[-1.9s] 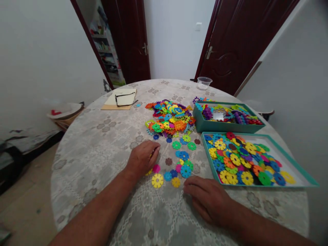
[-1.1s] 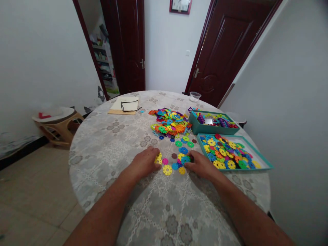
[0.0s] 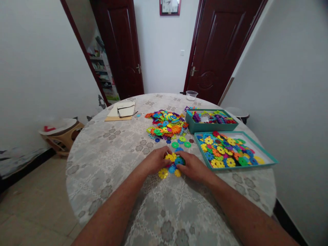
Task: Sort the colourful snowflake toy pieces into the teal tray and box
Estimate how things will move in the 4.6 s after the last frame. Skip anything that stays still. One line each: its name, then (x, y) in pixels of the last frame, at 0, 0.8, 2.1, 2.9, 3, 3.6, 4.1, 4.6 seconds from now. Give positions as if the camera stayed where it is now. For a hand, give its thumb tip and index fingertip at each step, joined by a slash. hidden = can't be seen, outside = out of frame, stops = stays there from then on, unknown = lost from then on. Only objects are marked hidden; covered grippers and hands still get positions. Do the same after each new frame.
bunch of blue, green and yellow snowflake pieces: (176, 160) (175, 156) (226, 139) hidden hidden hidden hidden hidden
large yellow snowflake piece: (163, 174) (163, 174) (163, 174) (169, 170) (169, 169) (170, 169) (174, 171) (176, 166)
small blue snowflake piece: (172, 169) (172, 169) (172, 169) (176, 170) (177, 170) (186, 170) (184, 170) (181, 168)
left hand: (170, 163)/(172, 157) (176, 155)/(173, 162) (160, 178)/(165, 163) (165, 173)/(167, 167) (166, 173)/(168, 166) (166, 173)/(168, 167) (169, 173)/(173, 169) (173, 174)/(174, 167)
right hand: (179, 166)/(173, 156) (174, 160)/(171, 155) (227, 139)/(226, 137) (179, 175)/(177, 168) (179, 175)/(178, 170) (187, 174)/(182, 169) (184, 175)/(181, 172) (179, 171)/(178, 169)

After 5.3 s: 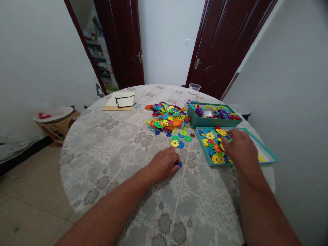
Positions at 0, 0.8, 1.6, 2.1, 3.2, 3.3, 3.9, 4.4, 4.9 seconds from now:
dark blue snowflake piece: (179, 165) (181, 163) (182, 152) (179, 154) (182, 155) (195, 146) hidden hidden hidden
pink snowflake pieces: hidden (172, 152) (175, 154) (173, 155) (179, 155) (194, 146) hidden hidden hidden
bunch of green and blue snowflake pieces: (181, 139) (181, 139) (181, 139) (181, 139) (181, 139) (181, 139) (179, 138) (174, 140) (179, 155)
left hand: (179, 168)/(179, 165) (171, 156)/(171, 151) (173, 156)/(176, 151) (171, 156)/(173, 152) (172, 157)/(175, 157) (172, 155)/(175, 154) (169, 153)/(172, 146) (170, 154)/(170, 147) (172, 154)/(170, 145)
right hand: (223, 136)/(226, 134) (181, 166)/(180, 164) (180, 155)/(179, 154) (177, 159)/(173, 154) (180, 155)/(181, 157) (189, 146)/(191, 147) (178, 145)/(179, 135) (174, 141)/(175, 135) (184, 146)/(178, 141)

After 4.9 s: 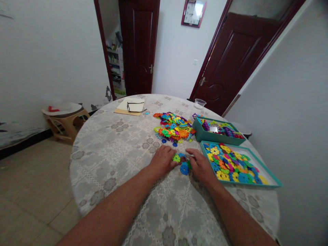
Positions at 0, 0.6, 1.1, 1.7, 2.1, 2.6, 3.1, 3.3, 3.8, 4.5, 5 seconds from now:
bunch of green and blue snowflake pieces: (185, 166) (188, 167) (187, 166) (184, 167) (182, 164) (194, 155) (226, 147) hidden hidden hidden hidden
left hand: (178, 164)/(176, 155) (175, 164)/(175, 159) (175, 165)/(174, 158) (173, 165)/(173, 158) (178, 169)/(179, 166) (180, 162)/(182, 159) (166, 165)/(169, 162) (166, 164)/(168, 161) (165, 165)/(167, 161) (162, 164)/(163, 160) (166, 156)/(168, 158)
right hand: (191, 157)/(185, 151) (191, 166)/(190, 160) (189, 166)/(189, 165) (185, 170)/(183, 165) (182, 166)/(181, 165) (193, 157)/(194, 158) (227, 149)/(223, 146) (221, 150)/(216, 145) (214, 147)/(212, 144) (233, 146)/(236, 150) (230, 126)/(229, 124)

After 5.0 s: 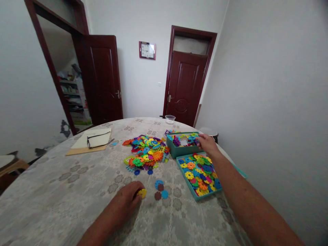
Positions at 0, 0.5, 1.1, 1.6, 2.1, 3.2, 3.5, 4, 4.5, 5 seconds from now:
yellow snowflake piece: (142, 193) (144, 194) (148, 198) (148, 197) (149, 197) (147, 194) (147, 196) (150, 195) (177, 171) hidden
bunch of blue and brown snowflake pieces: (160, 189) (160, 189) (159, 191) (159, 184) (159, 184) (159, 196) (158, 197) (158, 191) (181, 169) hidden
left hand: (141, 196)/(143, 196) (143, 195)/(145, 197) (146, 200)/(148, 200) (147, 197)/(149, 198) (148, 197)/(149, 198) (145, 196)/(147, 195) (145, 197)/(147, 197) (148, 198)/(150, 198) (134, 185)/(137, 183) (143, 189)/(142, 175)
right hand: (196, 138)/(196, 136) (170, 187)/(169, 186) (164, 196)/(163, 197) (161, 186)/(160, 183) (161, 188)/(161, 181) (161, 203)/(159, 197) (161, 204)/(156, 197) (156, 194)/(154, 193) (178, 172)/(177, 171) (181, 171)/(176, 164)

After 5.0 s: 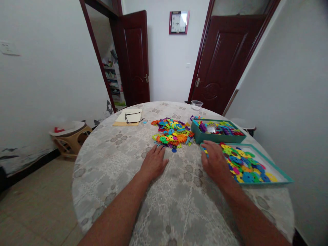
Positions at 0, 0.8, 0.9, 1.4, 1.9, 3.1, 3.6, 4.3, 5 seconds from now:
dark blue snowflake piece: (164, 152) (167, 160) (167, 159) (166, 159) (166, 158) (163, 155) (163, 155) (172, 160) hidden
small dark blue snowflake piece: (174, 150) (174, 152) (172, 153) (171, 155) (171, 150) (167, 149) (168, 150) (175, 160) hidden
left hand: (167, 160)/(166, 149) (168, 163)/(169, 160) (168, 162)/(170, 157) (167, 161)/(166, 158) (166, 160)/(164, 157) (161, 156)/(162, 154) (161, 156)/(163, 154) (170, 161)/(168, 163) (171, 165)/(170, 167)
right hand: (205, 153)/(200, 146) (174, 154)/(173, 153) (175, 156)/(173, 155) (173, 157)/(172, 156) (173, 153)/(172, 152) (168, 150)/(165, 147) (169, 151)/(169, 150) (172, 165)/(169, 164) (228, 157)/(220, 150)

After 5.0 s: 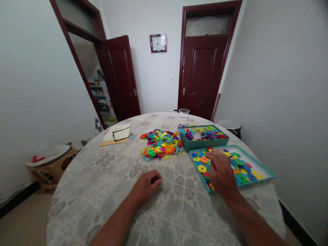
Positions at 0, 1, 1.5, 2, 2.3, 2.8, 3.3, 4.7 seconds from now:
heap of colourful snowflake and gear pieces: (161, 144) (163, 147) (165, 149) (168, 155) (166, 167) (166, 173) (165, 171) (163, 174)
left hand: (161, 181)/(160, 183) (164, 132)/(160, 129) (166, 135)/(162, 133) (168, 144)/(163, 141) (169, 152)/(164, 148) (166, 171)/(164, 166) (164, 201)/(163, 175) (161, 213)/(155, 203)

